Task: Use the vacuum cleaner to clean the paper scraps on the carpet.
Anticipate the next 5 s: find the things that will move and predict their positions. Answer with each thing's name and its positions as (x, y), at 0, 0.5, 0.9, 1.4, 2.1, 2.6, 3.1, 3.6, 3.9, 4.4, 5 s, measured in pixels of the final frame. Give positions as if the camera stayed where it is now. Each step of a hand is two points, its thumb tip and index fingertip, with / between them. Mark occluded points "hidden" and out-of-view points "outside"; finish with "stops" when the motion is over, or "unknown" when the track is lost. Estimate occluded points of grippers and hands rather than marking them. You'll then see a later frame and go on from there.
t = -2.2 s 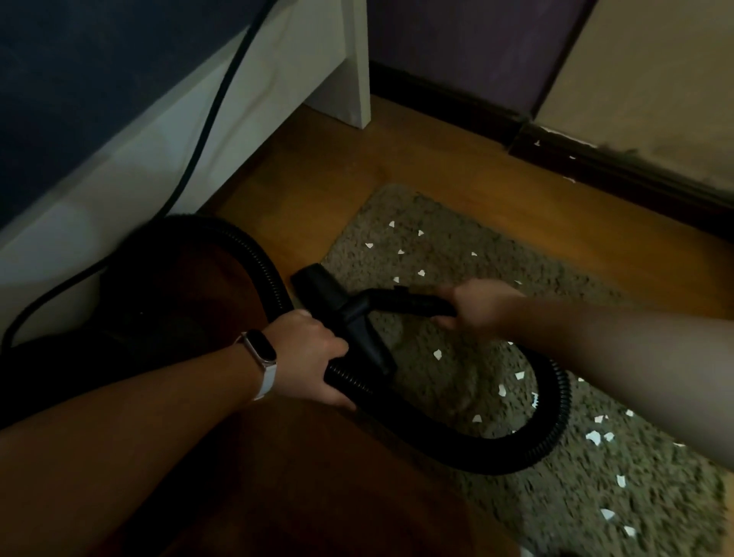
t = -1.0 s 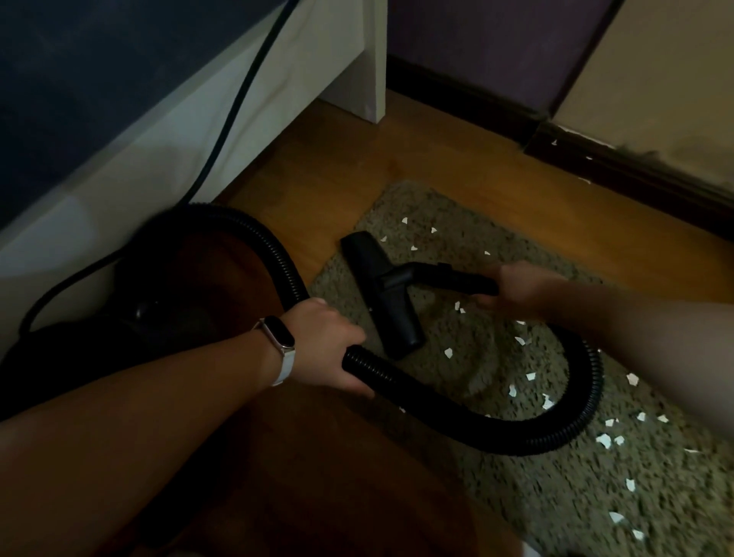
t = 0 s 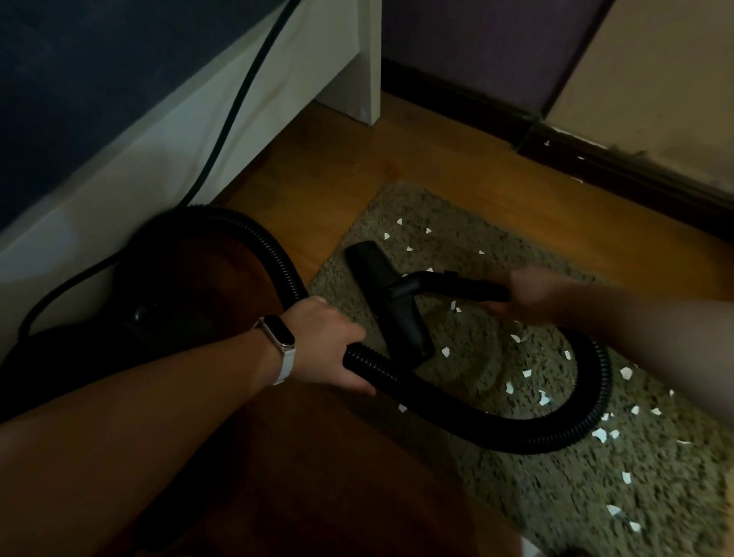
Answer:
black vacuum cleaner hose with floor nozzle: (393, 296) (423, 233) (390, 258) (468, 227) (408, 255) (412, 236) (436, 219) (382, 232) (425, 215) (394, 270) (428, 278)
left hand: (376, 386)/(347, 349) (388, 364)/(348, 331) (380, 367)/(349, 335) (402, 346)/(365, 317) (391, 357)/(356, 324) (392, 353)/(354, 323) (396, 348)/(359, 320) (383, 361)/(348, 329) (389, 355)/(348, 323) (389, 359)/(355, 327) (406, 377)/(371, 342)
right hand: (486, 304)/(483, 295) (506, 261)/(508, 258) (472, 270)/(478, 266) (549, 265)/(548, 263) (491, 272)/(492, 266) (489, 262)/(493, 259) (512, 256)/(512, 246) (459, 249)/(468, 244) (502, 244)/(505, 240) (484, 280)/(486, 275) (515, 292)/(517, 285)

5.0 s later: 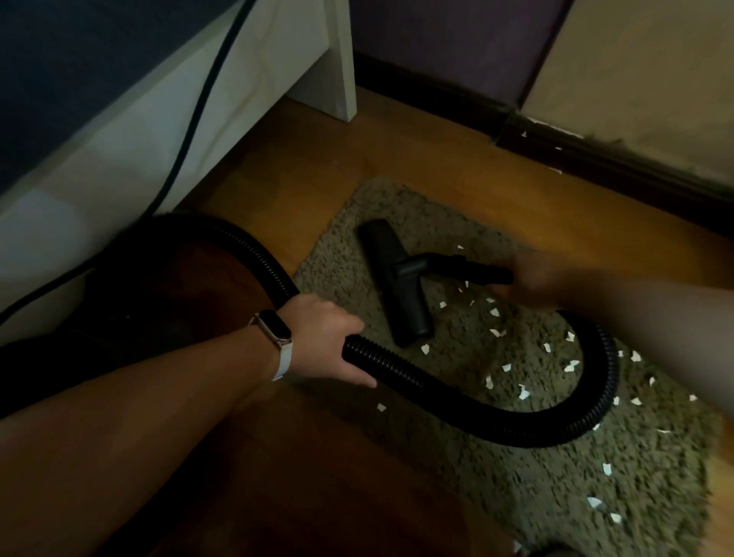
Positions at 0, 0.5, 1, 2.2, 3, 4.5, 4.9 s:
black vacuum cleaner hose with floor nozzle: (400, 276) (379, 282) (353, 297) (467, 281) (396, 309) (538, 272) (492, 299)
left hand: (376, 377)/(342, 343) (363, 390)/(333, 350) (360, 393)/(331, 353) (456, 371)/(422, 341) (404, 396)/(372, 364) (454, 380)/(418, 351) (450, 387)/(417, 358)
right hand: (490, 286)/(493, 279) (465, 292)/(474, 286) (441, 299)/(444, 290) (559, 299)/(553, 287) (491, 312)/(484, 303) (637, 317)/(632, 298) (593, 321)/(582, 305)

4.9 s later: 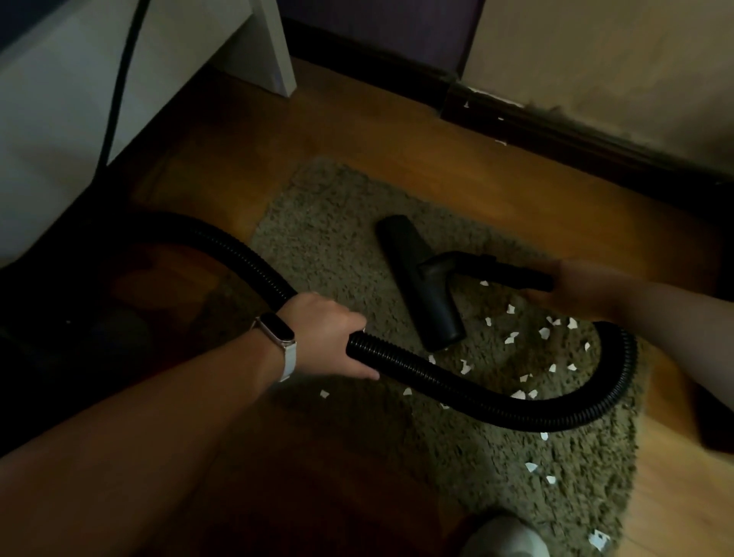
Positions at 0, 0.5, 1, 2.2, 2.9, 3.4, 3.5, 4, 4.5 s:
black vacuum cleaner hose with floor nozzle: (425, 276) (363, 323) (313, 373) (414, 296) (466, 282) (480, 328) (480, 343) (510, 305) (528, 316)
left hand: (380, 367)/(347, 340) (340, 424)/(319, 386) (297, 473)/(284, 424) (360, 414)/(332, 380) (396, 380)/(368, 347) (409, 406)/(395, 370) (415, 410)/(401, 373) (432, 380)/(411, 341) (418, 403)/(398, 361)
right hand: (526, 292)/(519, 277) (468, 316)/(459, 302) (415, 344)/(403, 326) (524, 308)/(513, 291) (567, 331)/(565, 309) (582, 409)/(587, 395) (578, 428)/(584, 419) (586, 396)/(594, 392) (599, 412)/(605, 414)

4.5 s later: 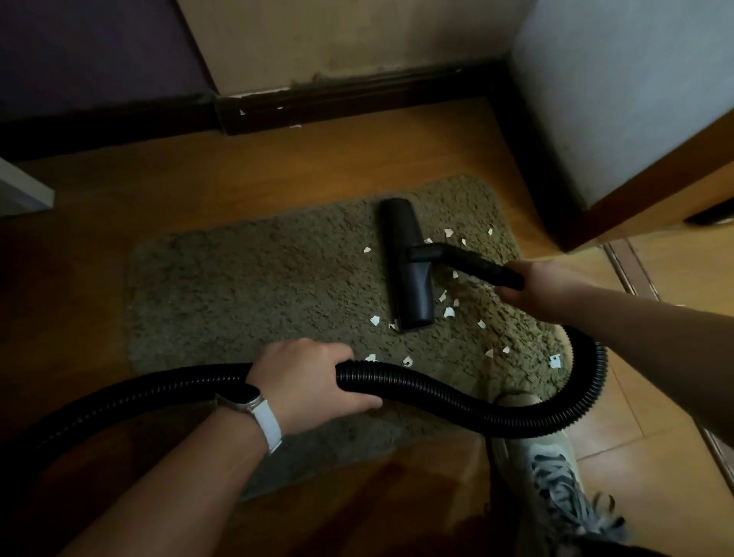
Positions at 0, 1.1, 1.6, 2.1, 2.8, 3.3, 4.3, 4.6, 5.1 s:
black vacuum cleaner hose with floor nozzle: (409, 260) (359, 360) (386, 338) (396, 352) (404, 333) (359, 341) (421, 336) (436, 336) (406, 347)
left hand: (383, 393)/(345, 373) (385, 435)/(350, 404) (395, 470)/(358, 431) (399, 483)/(354, 443) (402, 471)/(363, 434) (388, 470)/(346, 435) (405, 437)/(366, 405) (409, 439)/(369, 408) (398, 446)/(356, 416)
right hand: (498, 286)/(502, 284) (459, 339)/(454, 324) (505, 337)/(511, 324) (492, 359)/(488, 343) (501, 334)/(502, 323) (450, 334)/(440, 301) (514, 338)/(507, 308) (529, 346)/(523, 314) (499, 344)/(489, 311)

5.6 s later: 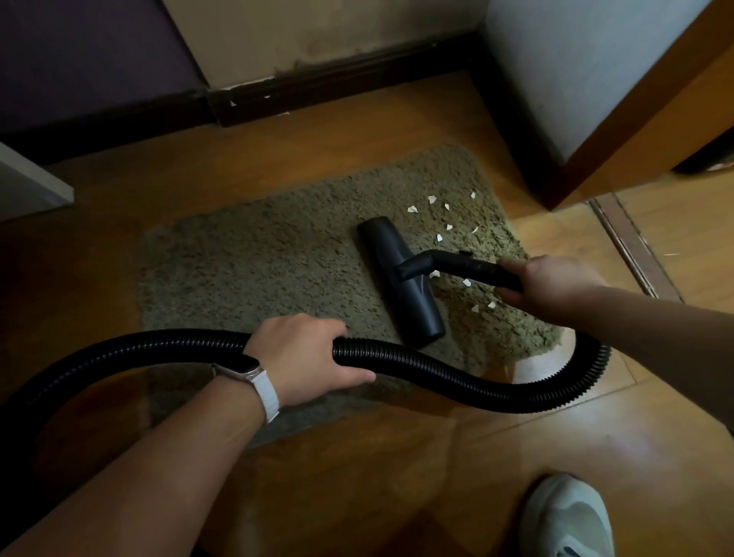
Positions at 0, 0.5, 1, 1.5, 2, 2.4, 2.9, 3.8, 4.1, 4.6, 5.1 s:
black vacuum cleaner hose with floor nozzle: (404, 276) (352, 257) (393, 239) (401, 250) (469, 258) (490, 262) (446, 258) (475, 273) (443, 282) (572, 296) (566, 314)
left hand: (378, 368)/(342, 348) (346, 359)/(307, 343) (356, 354)/(319, 340) (376, 344)/(340, 333) (435, 339)/(392, 323) (456, 340)/(418, 317) (449, 340)/(408, 318) (457, 361)/(417, 335) (454, 370)/(415, 342) (488, 390)/(448, 361) (487, 396)/(448, 366)
right hand: (499, 285)/(500, 269) (443, 260)/(451, 254) (479, 262)/(493, 261) (491, 266)/(499, 265) (561, 287)/(572, 288) (571, 309)/(585, 313) (534, 286)/(545, 285) (562, 310)/(573, 308) (530, 307)/(537, 300) (659, 367)/(672, 368) (657, 381)/(675, 379)

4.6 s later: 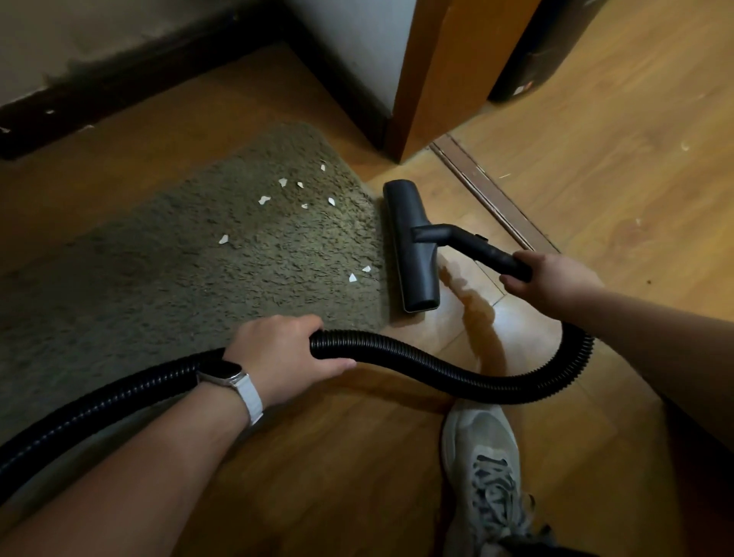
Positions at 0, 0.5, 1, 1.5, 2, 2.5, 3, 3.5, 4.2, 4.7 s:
black vacuum cleaner hose with floor nozzle: (415, 240) (416, 257) (401, 256) (388, 250) (365, 256) (335, 277) (384, 246) (342, 185) (302, 169) (284, 202)
left hand: (358, 354)/(320, 340) (358, 361)/(322, 344) (359, 358)/(322, 342) (356, 354)/(320, 338) (351, 354)/(318, 336) (343, 366)/(304, 350) (345, 367)/(308, 351) (295, 311)/(255, 312) (261, 300)/(225, 305) (270, 310)/(235, 309)
right hand: (504, 277)/(515, 274) (507, 289)/(519, 283) (494, 276)/(507, 265) (483, 266)/(494, 254) (461, 261)/(467, 245) (430, 269)/(434, 259) (477, 275)/(482, 270) (428, 217)/(438, 216) (390, 192)/(402, 195) (381, 217)/(388, 214)

